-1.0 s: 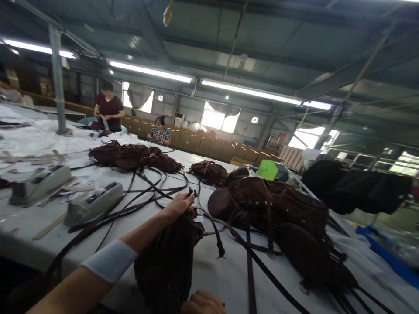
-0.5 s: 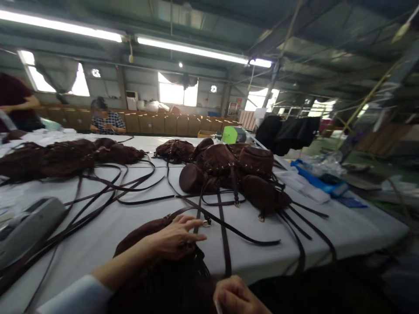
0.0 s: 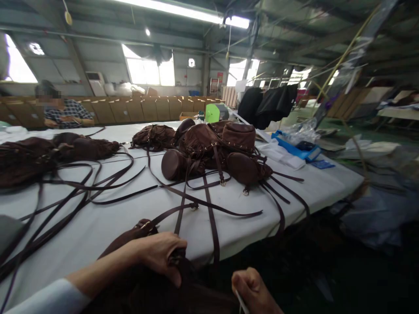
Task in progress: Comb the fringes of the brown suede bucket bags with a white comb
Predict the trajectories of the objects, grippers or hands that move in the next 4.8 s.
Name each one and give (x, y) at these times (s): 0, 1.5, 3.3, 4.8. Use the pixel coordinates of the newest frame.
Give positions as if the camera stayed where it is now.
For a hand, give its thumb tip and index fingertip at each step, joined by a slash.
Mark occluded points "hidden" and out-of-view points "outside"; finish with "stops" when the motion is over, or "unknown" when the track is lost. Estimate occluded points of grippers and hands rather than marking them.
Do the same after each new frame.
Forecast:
white comb: (242, 302) (227, 228) (224, 252) (224, 227)
brown suede fringed bucket bag: (160, 286) (197, 277) (194, 296) (192, 280)
left hand: (180, 281)/(177, 257) (208, 272)/(203, 266) (196, 279)/(183, 276) (237, 263)/(224, 282)
right hand: (230, 270)/(242, 293) (239, 252)/(229, 227) (240, 277)/(229, 250) (235, 250)/(224, 230)

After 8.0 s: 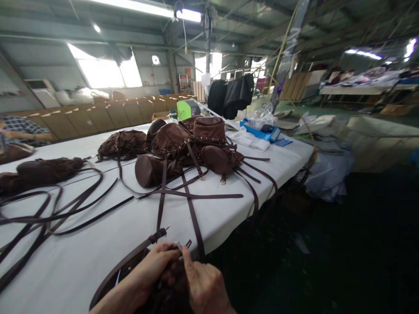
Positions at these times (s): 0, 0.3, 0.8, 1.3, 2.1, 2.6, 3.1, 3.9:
white comb: (181, 249) (189, 240) (215, 234) (239, 229) (218, 245) (185, 222) (232, 200) (216, 236)
brown suede fringed bucket bag: (167, 292) (170, 293) (153, 300) (157, 299) (155, 295) (165, 269) (188, 271) (187, 276)
left hand: (188, 248)/(183, 255) (186, 257)/(189, 254) (173, 231)/(175, 228) (166, 232)/(169, 231) (142, 233)/(150, 227) (201, 263)/(211, 244) (187, 242)/(188, 254) (167, 234)/(177, 233)
right hand: (193, 268)/(185, 244) (204, 255)/(191, 237) unknown

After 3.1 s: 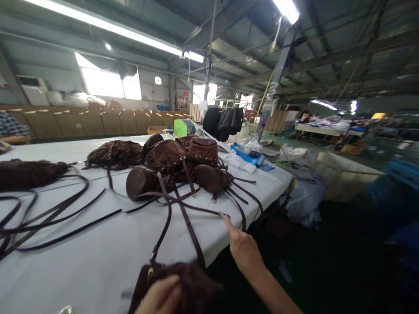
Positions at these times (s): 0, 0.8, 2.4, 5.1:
white comb: (223, 216) (206, 254) (184, 247) hidden
brown suede fringed bucket bag: (180, 290) (184, 290) (129, 301) hidden
left hand: (181, 258)/(180, 272) (167, 246)/(173, 247) (110, 263)/(115, 251) unknown
right hand: (234, 234)/(224, 217) (224, 268)/(211, 258) (196, 260)/(187, 244) unknown

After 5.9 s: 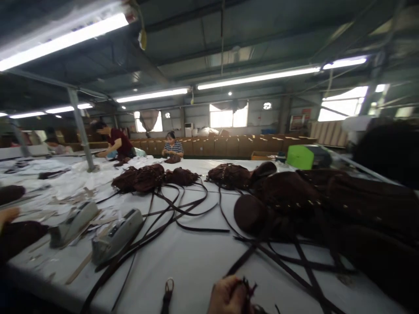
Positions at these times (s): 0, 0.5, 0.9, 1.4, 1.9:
brown suede fringed bucket bag: (247, 301) outside outside outside outside
left hand: (244, 274)/(247, 286) (206, 263)/(205, 262) outside/(258, 306) outside outside

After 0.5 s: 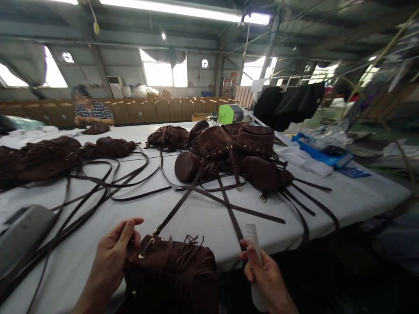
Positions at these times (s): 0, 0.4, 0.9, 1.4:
white comb: (255, 262) (227, 284) (264, 279) (216, 273)
brown suede fringed bucket bag: (172, 277) (188, 285) (188, 275) (187, 276)
left hand: (137, 221)/(141, 219) (188, 246)/(188, 228) (224, 273)/(217, 293) (228, 270)/(225, 282)
right hand: (249, 242)/(240, 240) (213, 293)/outside (247, 250)/(248, 270) (220, 292)/(216, 260)

